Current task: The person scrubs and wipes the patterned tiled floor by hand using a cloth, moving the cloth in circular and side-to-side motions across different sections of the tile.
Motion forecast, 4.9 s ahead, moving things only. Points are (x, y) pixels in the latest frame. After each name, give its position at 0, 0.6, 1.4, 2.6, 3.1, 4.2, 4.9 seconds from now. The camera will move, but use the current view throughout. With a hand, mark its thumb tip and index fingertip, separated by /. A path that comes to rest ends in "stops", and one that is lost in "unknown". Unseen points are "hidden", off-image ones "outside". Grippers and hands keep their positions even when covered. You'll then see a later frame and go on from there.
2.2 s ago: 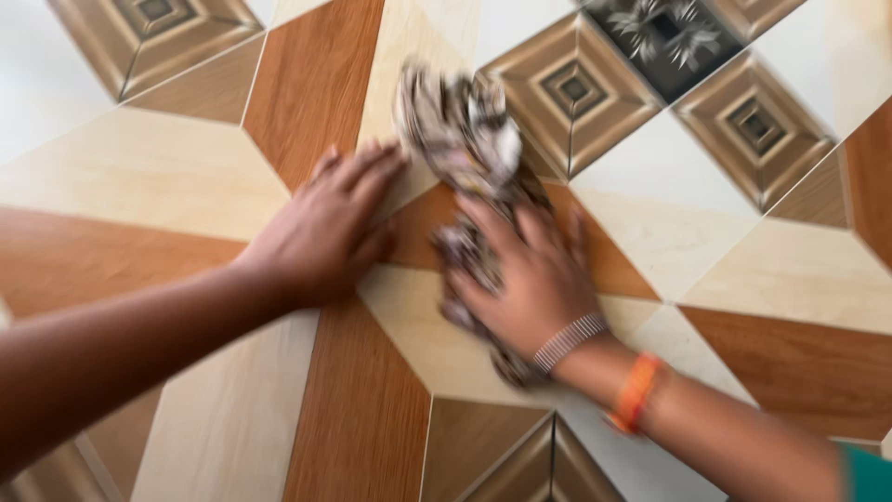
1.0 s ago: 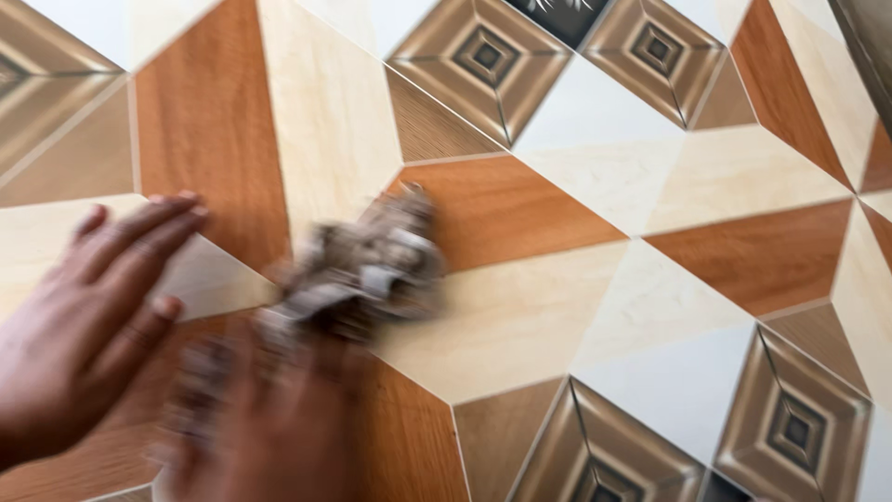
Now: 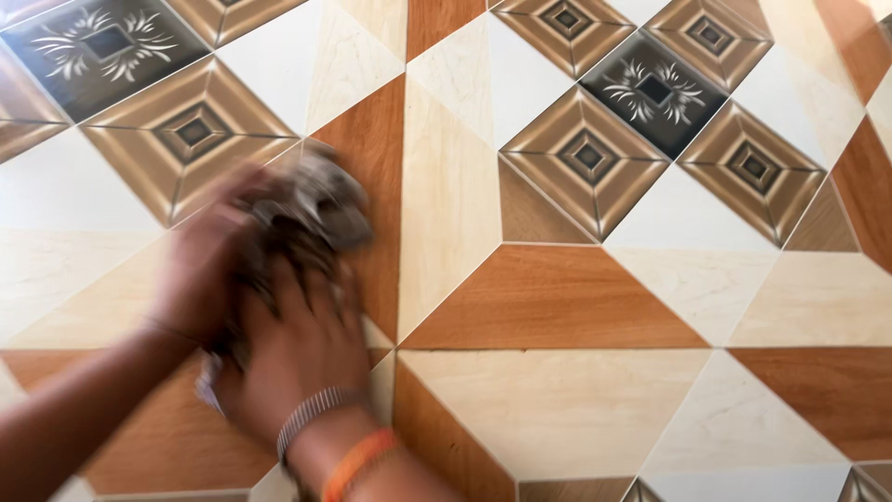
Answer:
crumpled beige patterned cleaning cloth: (286, 251) (650, 164) (505, 225) (735, 268) (696, 256) (479, 72) outside
left hand: (240, 211)/(255, 163) (432, 187)/(404, 132) (340, 246)/(327, 191) (493, 289)/(495, 224) (529, 261)/(515, 193) (223, 167)/(156, 121) (262, 140)/(200, 93)
right hand: (218, 360)/(255, 281) (616, 195)/(657, 147) (502, 267)/(511, 209) (706, 315)/(733, 264) (622, 295)/(636, 267) (404, 118)/(430, 76) outside

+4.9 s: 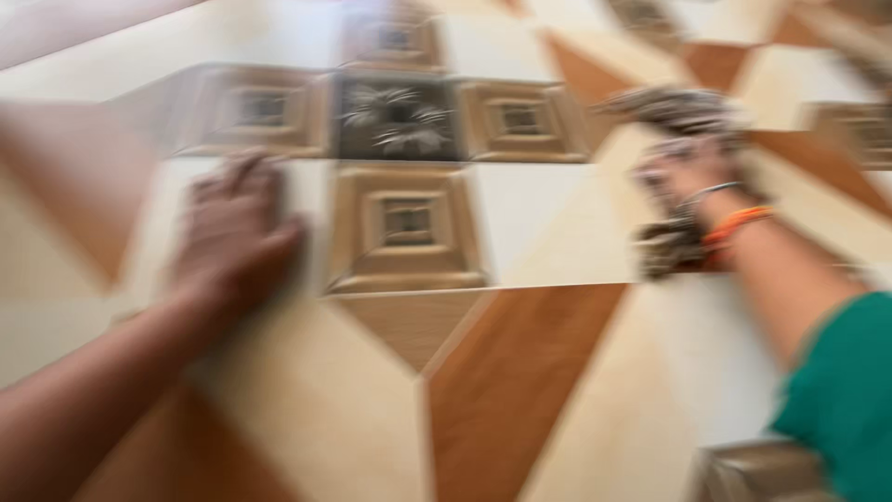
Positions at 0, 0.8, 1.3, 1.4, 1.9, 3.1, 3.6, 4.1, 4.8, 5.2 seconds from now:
crumpled beige patterned cleaning cloth: (679, 153) (342, 157) (676, 162) (608, 142) (609, 171) hidden (338, 163) (734, 272) (480, 212) (783, 313)
left hand: (299, 221)/(274, 168) (196, 179)/(191, 151) (286, 192)/(250, 143) (298, 195)/(264, 150) (398, 163)/(380, 131) (347, 250)/(335, 200) (339, 263)/(301, 203) (400, 319)/(363, 254) (417, 167)/(411, 142) (364, 291)/(349, 242)
right hand: (646, 161)/(671, 149) (355, 206)/(360, 156) (621, 180)/(665, 154) (537, 182)/(567, 158) (590, 199)/(604, 160) (751, 313)/(799, 305) (326, 201)/(321, 178) (701, 296)/(752, 258) (467, 256)/(489, 205) (734, 337)/(786, 303)

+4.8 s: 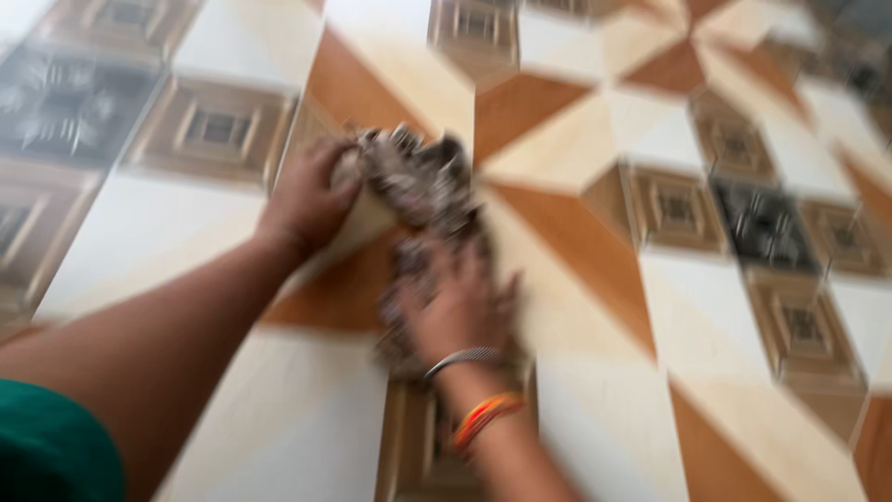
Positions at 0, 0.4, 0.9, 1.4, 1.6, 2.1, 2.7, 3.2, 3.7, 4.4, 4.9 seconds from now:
crumpled beige patterned cleaning cloth: (425, 234) (707, 375) (467, 280) (254, 157) (165, 145) (364, 203) (57, 368) (499, 354) (308, 349) (594, 415) (335, 318)
left hand: (359, 172)/(355, 140) (273, 324)/(261, 261) (354, 324)/(332, 267) (176, 184)/(133, 144) (36, 93)/(17, 62) outside outside (257, 375)/(255, 307) (230, 373)/(235, 322) (255, 339)/(242, 319) (258, 345)/(268, 305)
right hand: (405, 282)/(437, 227) (659, 392)/(712, 364) (426, 323)/(446, 266) (197, 194)/(205, 149) (141, 210)/(158, 131) (317, 253)/(366, 211) (19, 399)/(59, 319) (462, 378)/(519, 349) (245, 391)/(263, 329) (553, 421)/(610, 395) (256, 402)/(287, 324)

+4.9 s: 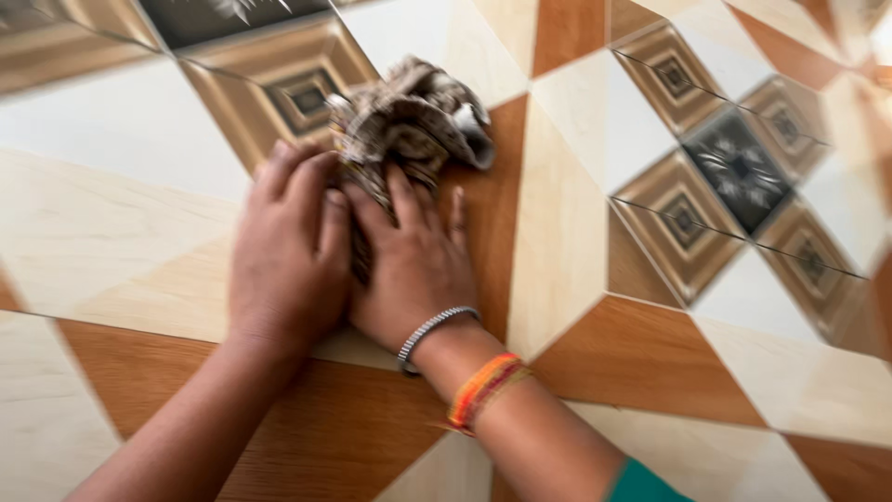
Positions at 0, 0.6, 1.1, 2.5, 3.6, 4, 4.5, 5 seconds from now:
crumpled beige patterned cleaning cloth: (401, 165) (524, 219) outside (784, 346) outside (798, 264) (798, 249) outside
left hand: (333, 196)/(327, 156) (485, 250)/(500, 187) (769, 420)/(794, 340) (756, 379)/(745, 306) (752, 292)/(765, 227) (774, 266)/(757, 198) (798, 266)/(783, 198) (804, 279)/(788, 214)
right hand: (337, 264)/(350, 178) (495, 306)/(525, 214) (851, 472)/outside (717, 427)/(750, 360) outside (717, 300)/(757, 241) (772, 319)/(787, 252) (882, 418)/outside

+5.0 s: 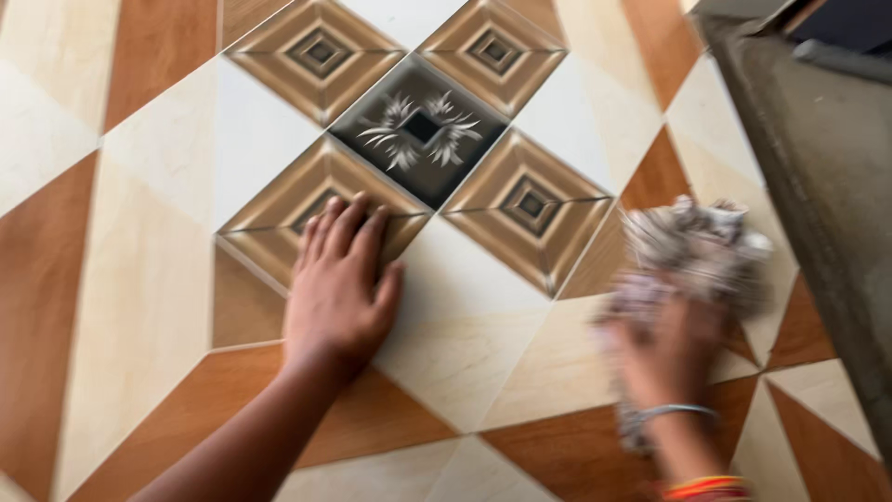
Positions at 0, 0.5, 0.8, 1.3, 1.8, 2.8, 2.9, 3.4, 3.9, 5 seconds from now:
crumpled beige patterned cleaning cloth: (676, 290) (513, 234) (752, 329) (500, 263) (633, 239) (449, 229) (475, 221) (564, 235) (536, 217) (577, 199)
left hand: (397, 264)/(375, 206) (385, 254)/(376, 198) (387, 248)/(376, 187) (393, 252)/(378, 190) (392, 244)/(377, 182) (381, 236)/(368, 180) (387, 233)/(375, 178) (391, 245)/(378, 190) (389, 241)/(371, 184) (390, 243)/(371, 187)
right hand: (616, 322)/(658, 273) (489, 275)/(510, 223) (719, 364)/(759, 338) (411, 322)/(431, 265) (606, 259)/(647, 227) (391, 277)/(408, 210) (441, 266)/(459, 203) (500, 276)/(538, 231) (523, 253)/(552, 208) (563, 228)/(582, 189)

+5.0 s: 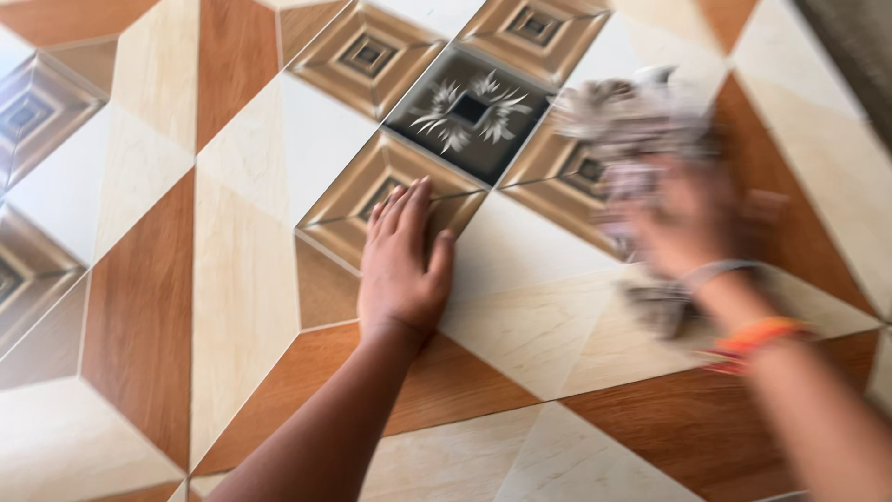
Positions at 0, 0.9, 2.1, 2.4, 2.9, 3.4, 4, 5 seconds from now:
crumpled beige patterned cleaning cloth: (641, 174) (615, 236) (648, 138) (534, 119) (533, 153) (702, 226) (494, 200) (534, 227)
right hand: (627, 206)/(647, 163) (611, 294)/(634, 233) (634, 162)/(667, 113) (511, 165)/(532, 103) (537, 197)/(551, 143) (664, 277)/(728, 193) (474, 256)/(468, 195) (530, 269)/(529, 201)

